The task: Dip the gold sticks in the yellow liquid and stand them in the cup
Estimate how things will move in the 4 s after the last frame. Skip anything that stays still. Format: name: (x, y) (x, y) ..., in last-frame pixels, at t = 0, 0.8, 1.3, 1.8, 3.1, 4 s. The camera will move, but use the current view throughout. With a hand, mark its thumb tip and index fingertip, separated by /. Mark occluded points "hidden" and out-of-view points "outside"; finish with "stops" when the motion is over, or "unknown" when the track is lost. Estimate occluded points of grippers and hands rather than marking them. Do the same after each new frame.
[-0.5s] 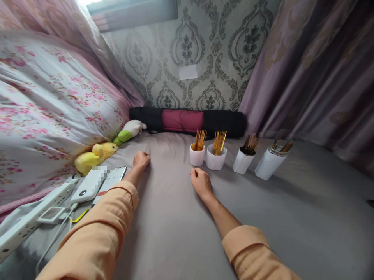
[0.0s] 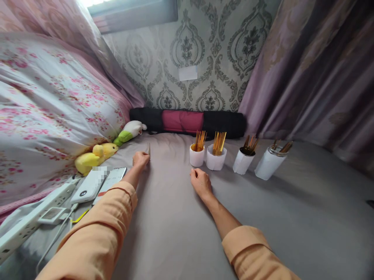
gold stick: (149, 149) (153, 150) (158, 154) (163, 157) (173, 161) (182, 153)
left hand: (149, 157)/(149, 157) (157, 157)/(157, 156) (163, 160)/(163, 158) (170, 165)/(170, 162) (182, 175)/(185, 172) (181, 177)/(186, 174)

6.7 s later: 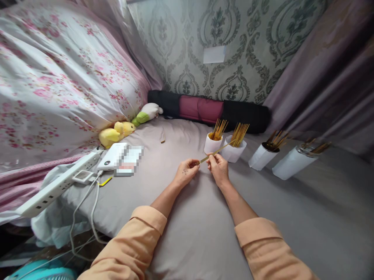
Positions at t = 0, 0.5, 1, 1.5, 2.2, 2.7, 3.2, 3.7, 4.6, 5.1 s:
gold stick: (213, 154) (214, 154) (215, 153) (216, 155) (218, 156) (217, 156) (218, 154) (218, 154) (225, 144) (237, 125)
left hand: (200, 167)/(201, 163) (201, 167)/(202, 164) (201, 169)/(203, 166) (205, 173)/(206, 169) (206, 173)/(208, 170) (206, 173)/(208, 170) (205, 172)/(208, 170) (205, 172)/(207, 169) (201, 167)/(203, 165) (200, 166)/(202, 164)
right hand: (210, 155)/(207, 155) (212, 155)/(209, 156) (211, 156)/(209, 157) (213, 157)/(211, 159) (218, 153)/(215, 155) (229, 139)/(225, 144) (233, 135)/(229, 140) (232, 133)/(230, 139) (244, 122)/(241, 129) (259, 104)/(254, 112)

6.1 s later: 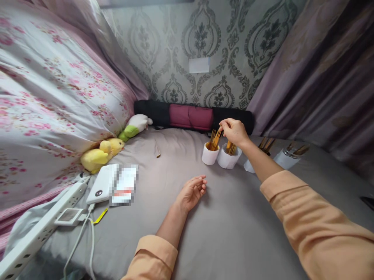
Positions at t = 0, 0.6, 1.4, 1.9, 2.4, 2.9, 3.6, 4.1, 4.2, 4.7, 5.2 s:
left hand: (203, 179)/(205, 176) (203, 179)/(205, 176) (203, 179)/(204, 176) (203, 179)/(204, 176) (203, 179)/(204, 176) (203, 178)/(204, 176) (202, 178)/(204, 176) (202, 178)/(203, 177) (202, 178)/(203, 177) (201, 177)/(202, 176) (195, 173)/(195, 172)
right hand: (222, 123)/(219, 125) (213, 128)/(209, 132) (211, 129)/(210, 133) (213, 129)/(210, 128) (214, 128)/(211, 128) (217, 127)/(214, 128) (225, 135)/(222, 140) (222, 145)/(219, 151) (220, 148)/(217, 155) (210, 162)/(207, 168) (208, 165)/(205, 172)

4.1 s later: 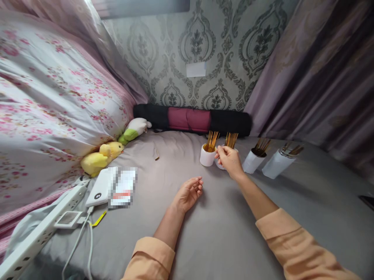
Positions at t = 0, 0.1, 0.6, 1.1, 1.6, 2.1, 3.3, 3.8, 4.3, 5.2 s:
left hand: (200, 180)/(201, 178) (200, 180)/(201, 178) (198, 178)/(199, 178) (193, 174)/(193, 173) (187, 169)/(186, 168) (176, 160)/(175, 160) (157, 158)/(158, 157) (158, 158)/(158, 158) (158, 160)/(159, 160) (158, 161)/(159, 160)
right hand: (218, 146)/(215, 153) (216, 150)/(214, 156) (207, 164)/(204, 170) (205, 167)/(203, 174) stops

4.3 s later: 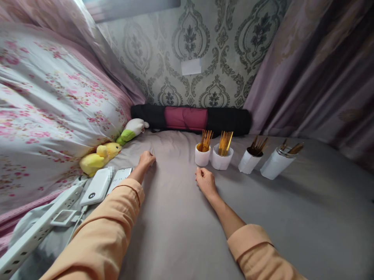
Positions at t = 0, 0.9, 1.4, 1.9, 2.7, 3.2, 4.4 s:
gold stick: (151, 150) (151, 149) (151, 150) (153, 149) (156, 150) (159, 152) (174, 160)
left hand: (153, 160)/(154, 160) (153, 161)/(155, 160) (153, 160)/(154, 160) (156, 157)/(156, 157) (161, 156)/(160, 154) (166, 158)/(166, 156) (184, 172)/(185, 169)

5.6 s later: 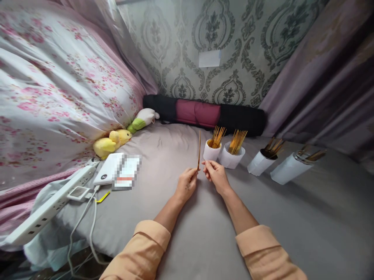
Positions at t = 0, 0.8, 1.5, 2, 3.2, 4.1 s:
gold stick: (199, 151) (208, 160) (208, 161) (208, 161) (210, 163) (215, 164)
left hand: (198, 174)/(204, 169) (199, 178)/(206, 173) (200, 178)/(205, 175) (201, 179)/(206, 177) (205, 185)/(204, 179) (206, 185)/(207, 181)
right hand: (207, 161)/(202, 164) (210, 159)/(205, 162) (207, 160)/(206, 163) (208, 160)/(206, 163) (208, 163)/(206, 167) (217, 156)/(215, 160)

